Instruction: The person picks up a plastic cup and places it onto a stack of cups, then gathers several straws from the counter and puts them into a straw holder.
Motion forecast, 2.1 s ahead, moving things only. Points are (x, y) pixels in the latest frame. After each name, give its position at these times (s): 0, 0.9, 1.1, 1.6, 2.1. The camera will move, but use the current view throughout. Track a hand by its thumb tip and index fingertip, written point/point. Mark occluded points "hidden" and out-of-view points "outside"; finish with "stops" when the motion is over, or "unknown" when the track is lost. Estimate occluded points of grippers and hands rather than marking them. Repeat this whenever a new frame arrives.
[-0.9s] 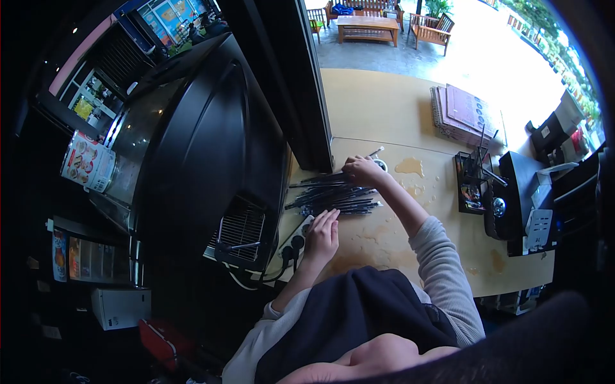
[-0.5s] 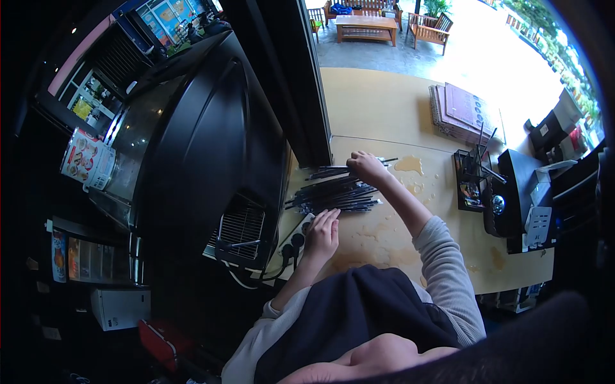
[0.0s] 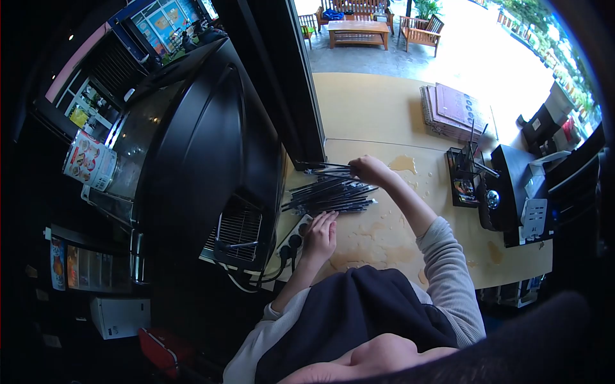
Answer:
bunch of wrapped black straws: (340, 169) (348, 173) (340, 209) (339, 232) (346, 238)
left hand: (334, 220)/(336, 211) (333, 222)/(338, 215) (345, 225)/(341, 208) (348, 221)/(361, 225) (353, 228)/(365, 230)
right hand: (351, 170)/(353, 170) (350, 180)/(343, 183) (349, 230)/(343, 234) (369, 241)/(347, 248) (376, 254)/(357, 253)

